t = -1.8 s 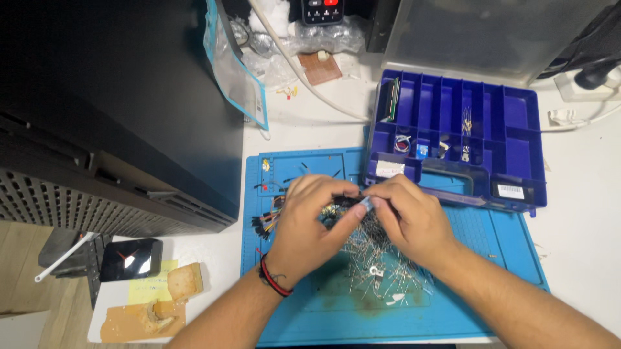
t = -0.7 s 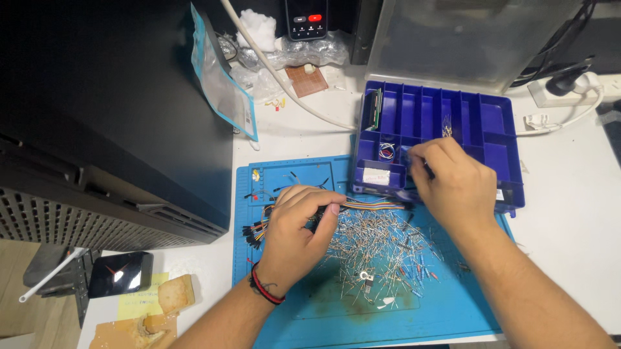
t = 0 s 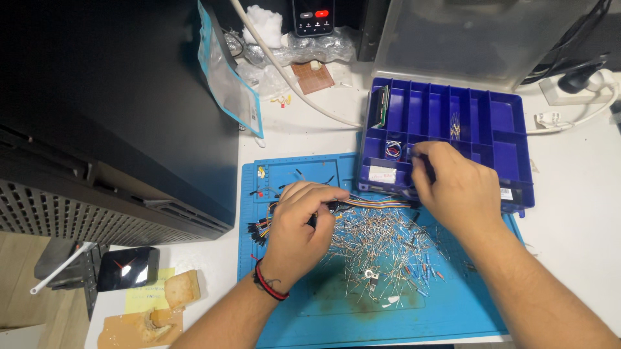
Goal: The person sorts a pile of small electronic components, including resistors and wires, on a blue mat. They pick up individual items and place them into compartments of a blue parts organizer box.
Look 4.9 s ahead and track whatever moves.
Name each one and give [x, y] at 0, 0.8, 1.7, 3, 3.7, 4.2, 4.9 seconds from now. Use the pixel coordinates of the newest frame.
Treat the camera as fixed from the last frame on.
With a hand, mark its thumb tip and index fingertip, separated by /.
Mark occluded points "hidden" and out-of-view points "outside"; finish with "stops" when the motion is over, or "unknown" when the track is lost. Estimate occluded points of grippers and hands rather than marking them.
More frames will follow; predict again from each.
left hand: [321, 203]/[347, 195] [316, 207]/[345, 200] [335, 217]/[359, 215] [364, 227]/[368, 216] [362, 224]/[368, 220] [367, 230]/[370, 223] [366, 226]/[373, 221]
right hand: [422, 160]/[421, 152] [367, 244]/[363, 225] [373, 236]/[369, 224] [374, 220]/[377, 215] [373, 220]/[371, 219] [374, 219]/[372, 223] [382, 231]/[382, 198]

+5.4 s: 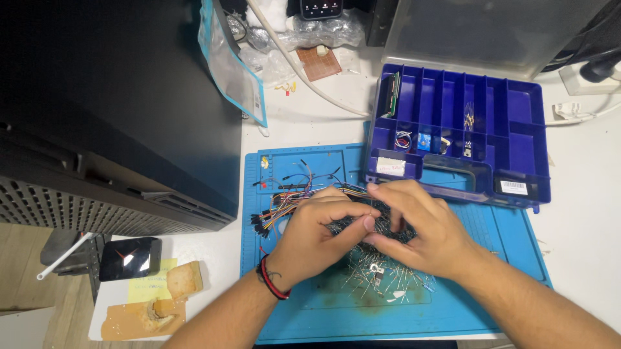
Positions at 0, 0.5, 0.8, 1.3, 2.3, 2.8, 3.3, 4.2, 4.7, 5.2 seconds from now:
small resistor: hidden hidden hidden hidden hidden [353, 242] [372, 215] [377, 212] [376, 219] [375, 220]
left hand: [373, 221]/[379, 218] [370, 221]/[376, 207] [369, 216]/[376, 198] [335, 199]/[366, 188] [306, 183]/[307, 159] [311, 185]/[314, 164] [366, 219]/[371, 196] [371, 218]/[376, 204] [371, 222]/[376, 217] [369, 221]/[375, 217]
right hand: [371, 234]/[370, 189] [368, 228]/[367, 187] [378, 217]/[382, 173] [477, 126]/[511, 72] [350, 267]/[355, 230] [355, 246]/[361, 243] [376, 216]/[375, 217] [383, 214]/[384, 215] [377, 219]/[378, 217] [379, 220]/[378, 220]

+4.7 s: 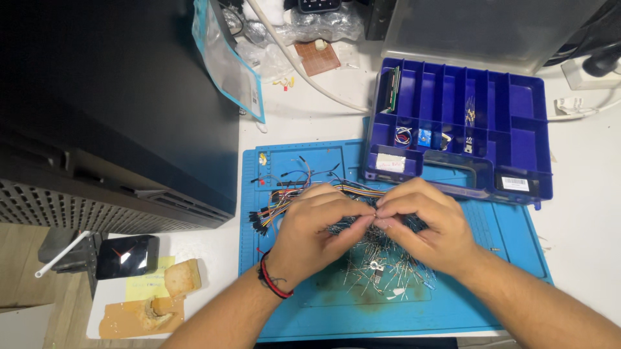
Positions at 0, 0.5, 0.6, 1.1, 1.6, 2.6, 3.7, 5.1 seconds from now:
small resistor: [376, 215] [375, 217] [375, 217] [376, 210] [373, 212] [375, 216] [382, 227] [471, 111]
left hand: [370, 218]/[376, 213] [368, 218]/[374, 214] [367, 219]/[373, 215] [365, 214]/[369, 211] [365, 212]/[370, 208] [364, 214]/[372, 213] [376, 228]/[385, 225] [347, 229]/[377, 213]
right hand: [377, 216]/[377, 214] [378, 217]/[378, 217] [378, 217]/[378, 217] [398, 213]/[401, 210] [377, 213]/[376, 210] [383, 214]/[380, 215] [384, 222]/[387, 221] [472, 117]/[482, 106]

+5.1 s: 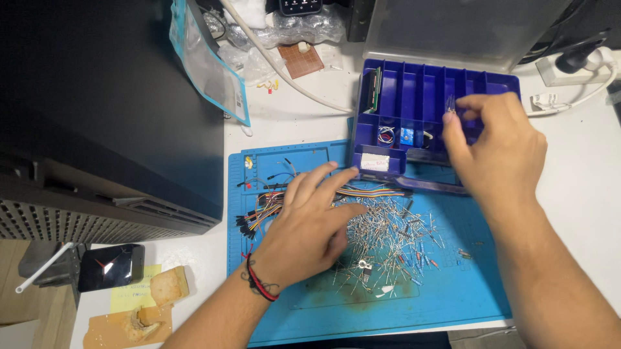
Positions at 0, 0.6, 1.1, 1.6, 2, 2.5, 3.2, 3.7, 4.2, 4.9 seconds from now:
small resistor: hidden hidden hidden [354, 220] [357, 220] [359, 212] [362, 215] [365, 215] [365, 218] [369, 210]
left hand: [335, 229]/[363, 212] [353, 230]/[348, 237] [352, 214]/[344, 225] [341, 225]/[336, 228] [348, 222]/[346, 219] [355, 213]/[357, 214] [356, 216]/[359, 211] [357, 218]/[362, 215] [358, 219]/[361, 214] [354, 214]/[357, 211]
right hand: [453, 115]/[462, 104] [381, 198]/[380, 193] [375, 216]/[374, 209] [364, 228]/[361, 221] [364, 224]/[371, 223] [367, 215]/[367, 214] [365, 216]/[364, 214] [372, 212]/[370, 214] [372, 214]/[368, 215] [380, 212]/[381, 202]

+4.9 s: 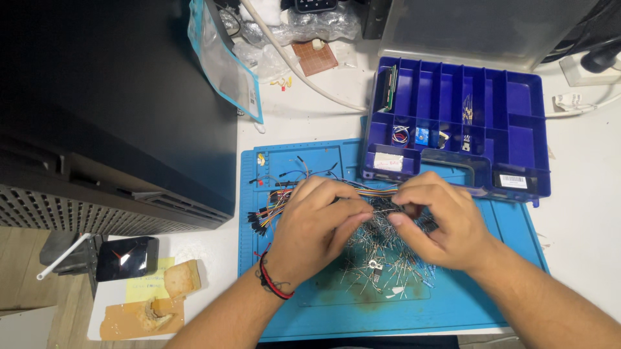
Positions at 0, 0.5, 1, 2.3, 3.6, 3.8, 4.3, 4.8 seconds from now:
small resistor: [381, 210] [376, 216] [376, 217] [376, 222] [378, 219] [378, 218] [462, 112] hidden
left hand: [366, 214]/[370, 211] [372, 221]/[374, 212] [373, 223]/[372, 217] [374, 225]/[368, 225] [370, 220]/[377, 220] [370, 218]/[377, 217] [367, 213]/[367, 209] [391, 273]/[354, 266]
right hand: [392, 213]/[394, 202] [385, 211]/[381, 212] [379, 213]/[376, 210] [382, 217]/[379, 214] [384, 216]/[382, 215] [384, 214]/[382, 214] [469, 125]/[470, 111] [474, 111]/[484, 101]

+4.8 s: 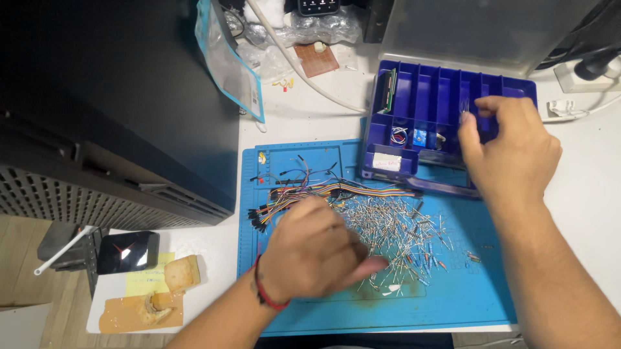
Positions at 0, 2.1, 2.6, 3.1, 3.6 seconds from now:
right hand: [471, 114]/[481, 104] [428, 151]/[429, 147] [430, 152]/[431, 148] [423, 158]/[423, 154] [425, 155]/[424, 153]

